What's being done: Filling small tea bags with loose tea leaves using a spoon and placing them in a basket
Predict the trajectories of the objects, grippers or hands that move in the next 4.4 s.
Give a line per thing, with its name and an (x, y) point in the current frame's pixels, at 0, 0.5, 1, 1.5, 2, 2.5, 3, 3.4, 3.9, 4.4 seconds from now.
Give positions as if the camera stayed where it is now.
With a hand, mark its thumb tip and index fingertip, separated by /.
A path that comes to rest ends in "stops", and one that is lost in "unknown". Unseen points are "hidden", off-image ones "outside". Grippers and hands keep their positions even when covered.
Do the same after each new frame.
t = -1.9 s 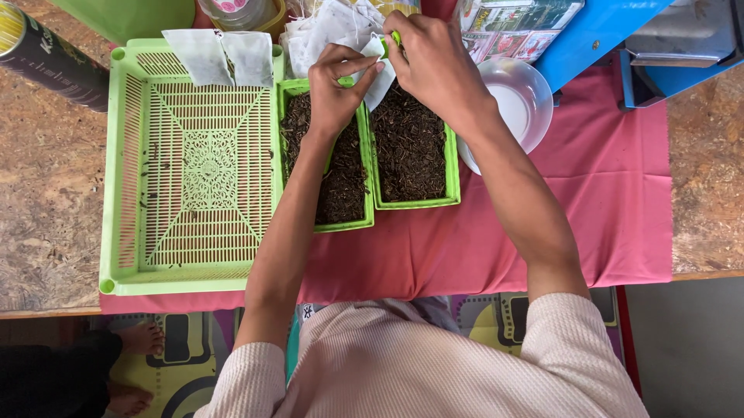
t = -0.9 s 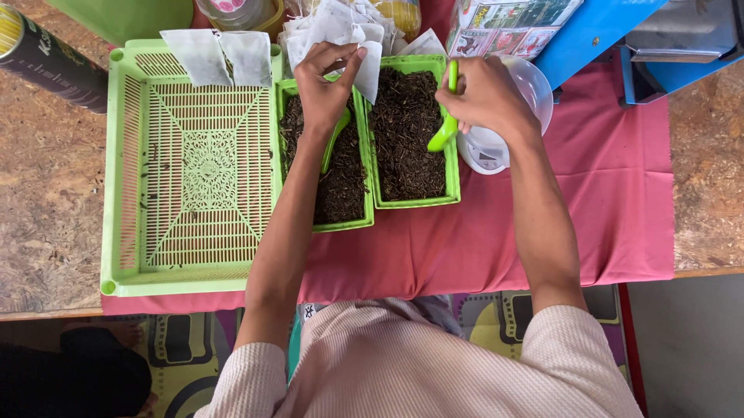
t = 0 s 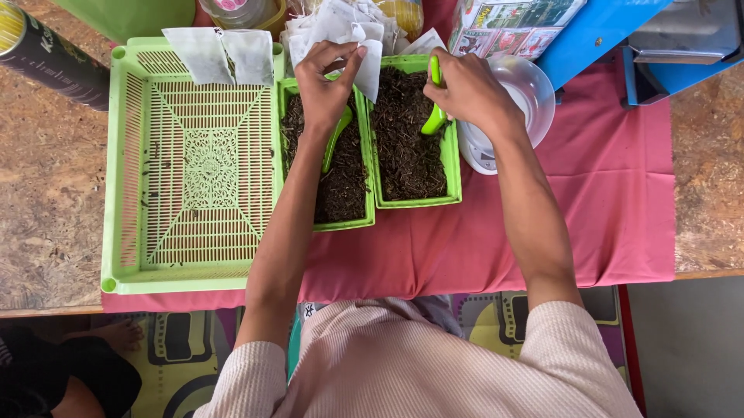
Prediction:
green plastic spoon: (438, 107) (431, 85) (403, 113) (427, 73) (467, 78) (452, 81) (443, 81) (452, 83) (445, 87) (436, 87)
right hand: (434, 86)/(433, 84) (419, 74)/(430, 74) (397, 95)/(402, 107) (430, 50)/(430, 68) (479, 61)/(477, 62) (463, 68)/(457, 70) (445, 71)/(443, 66) (459, 66)/(459, 65) (451, 73)/(450, 70) (440, 74)/(440, 70)

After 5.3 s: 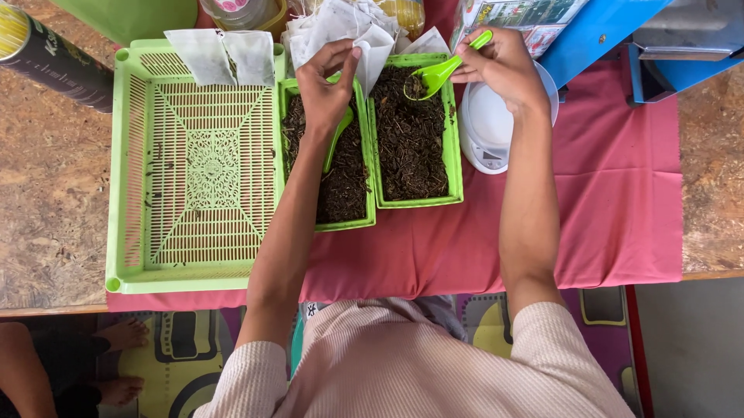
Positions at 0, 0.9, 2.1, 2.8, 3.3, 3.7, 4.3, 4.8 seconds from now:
green plastic spoon: (445, 69) (438, 55) (458, 36) (437, 48) (416, 49) (406, 44) (458, 27) (445, 67)
white tea bag: (371, 60) (378, 59) (384, 63) (389, 78) (390, 77) (387, 70) (379, 66) (374, 64)
left hand: (360, 52)/(356, 42) (370, 58)/(368, 51) (378, 60)/(376, 50) (396, 73)/(396, 60) (397, 70)/(396, 57) (387, 62)/(384, 49) (375, 57)/(372, 48) (366, 54)/(364, 49)
right hand: (453, 49)/(457, 46) (447, 32)/(453, 33) (478, 5)/(488, 15) (444, 21)/(451, 27) (410, 51)/(413, 48) (415, 42)/(416, 38) (470, 14)/(473, 9) (459, 47)/(454, 41)

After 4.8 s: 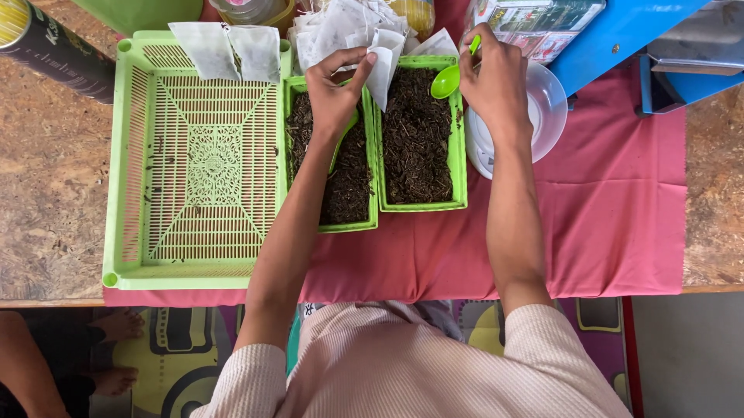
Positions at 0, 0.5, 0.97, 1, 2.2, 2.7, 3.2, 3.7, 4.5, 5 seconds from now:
green plastic spoon: (455, 73) (445, 78) (438, 78) (438, 79) (439, 72) (436, 78) (433, 83) (439, 75) (450, 69) (436, 76)
right hand: (469, 54)/(464, 48) (450, 59)/(452, 58) (443, 63)/(445, 60) (441, 64)/(444, 61) (441, 61)/(444, 58) (440, 65)/(442, 62) (435, 70)/(439, 65) (449, 56)/(454, 56) (459, 52)/(463, 52) (439, 66)/(441, 62)

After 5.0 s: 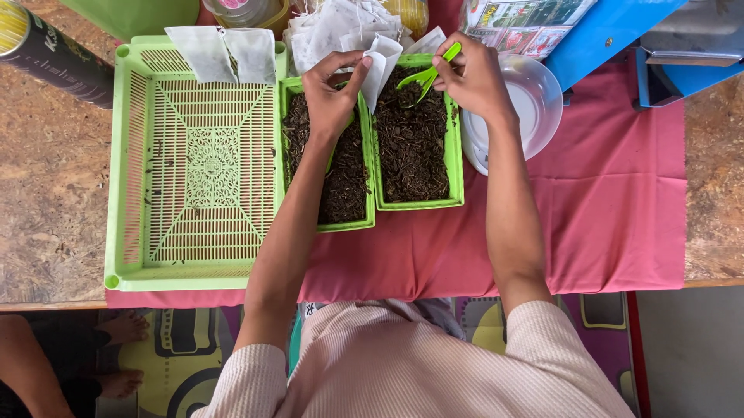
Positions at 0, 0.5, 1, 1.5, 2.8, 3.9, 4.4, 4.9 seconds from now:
green plastic spoon: (430, 73) (430, 77) (435, 69) (444, 59) (457, 50) (433, 59) (413, 59) (403, 48)
white tea bag: (380, 69) (380, 68) (380, 70) (380, 70) (385, 83) (385, 87) (379, 85) (378, 85)
left hand: (370, 60)/(369, 54) (371, 61)/(369, 55) (371, 61)/(370, 56) (370, 62)/(370, 56) (387, 72)/(386, 61) (393, 78)/(393, 69) stops
right hand: (433, 63)/(435, 59) (434, 63)/(435, 59) (443, 51)/(448, 53) (453, 41)/(458, 44) (470, 27)/(478, 29) (435, 40)/(442, 42) (408, 44)/(412, 46) (397, 48)/(399, 49)

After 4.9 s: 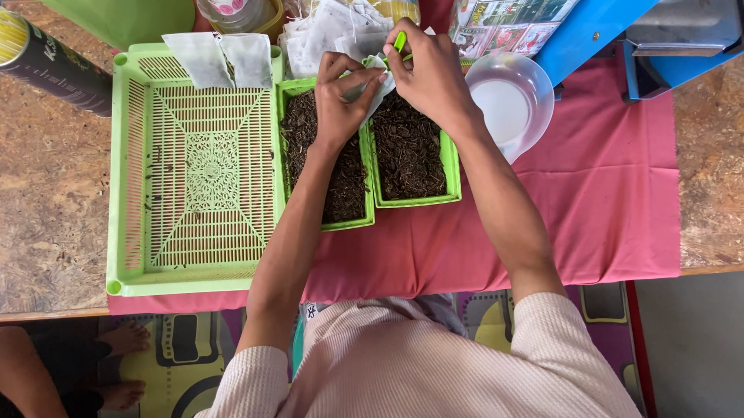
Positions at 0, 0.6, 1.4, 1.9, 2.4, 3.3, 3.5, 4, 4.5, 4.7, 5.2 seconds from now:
green plastic spoon: (395, 49) (382, 47) (375, 47) (426, 43) (425, 80) (429, 86) stops
white tea bag: (372, 86) (363, 81) (368, 79) (367, 65) (352, 69) (358, 79) (358, 83) (388, 38) (384, 49) (381, 53) (376, 65)
left hand: (382, 76)/(382, 67) (370, 64)/(367, 63) (370, 64)/(364, 67) (355, 60)/(350, 53) (338, 54)/(337, 47) (350, 64)/(355, 57) (353, 63)/(358, 58) (371, 74)/(374, 60) (378, 78)/(377, 72) (376, 76)/(379, 72) (378, 80)/(379, 66)
right hand: (389, 49)/(391, 50) (375, 47)/(376, 47) (380, 46)/(381, 45) (433, 24)/(433, 21) (433, 57)/(447, 46) (369, 105)/(366, 56) (362, 111)/(369, 106) (382, 75)/(382, 67) (382, 81)/(384, 73) (384, 79)/(388, 75) (385, 79)/(381, 70)

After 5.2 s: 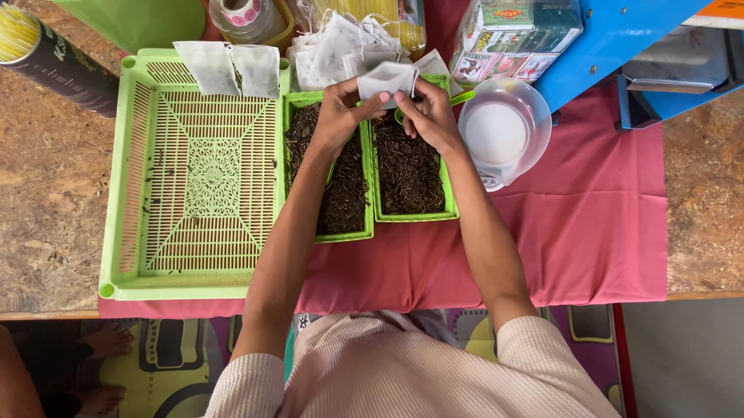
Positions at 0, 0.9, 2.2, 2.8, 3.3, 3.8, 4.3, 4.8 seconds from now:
white tea bag: (387, 82) (387, 84) (394, 69) (395, 67) (397, 68) (402, 80) (402, 74) (392, 70)
right hand: (394, 95)/(391, 87) (398, 96)/(396, 96) (393, 103)/(404, 81) (396, 97)/(396, 91) (402, 91)/(411, 106) (392, 102)/(398, 87) (391, 104)/(398, 83) (401, 94)/(405, 94)

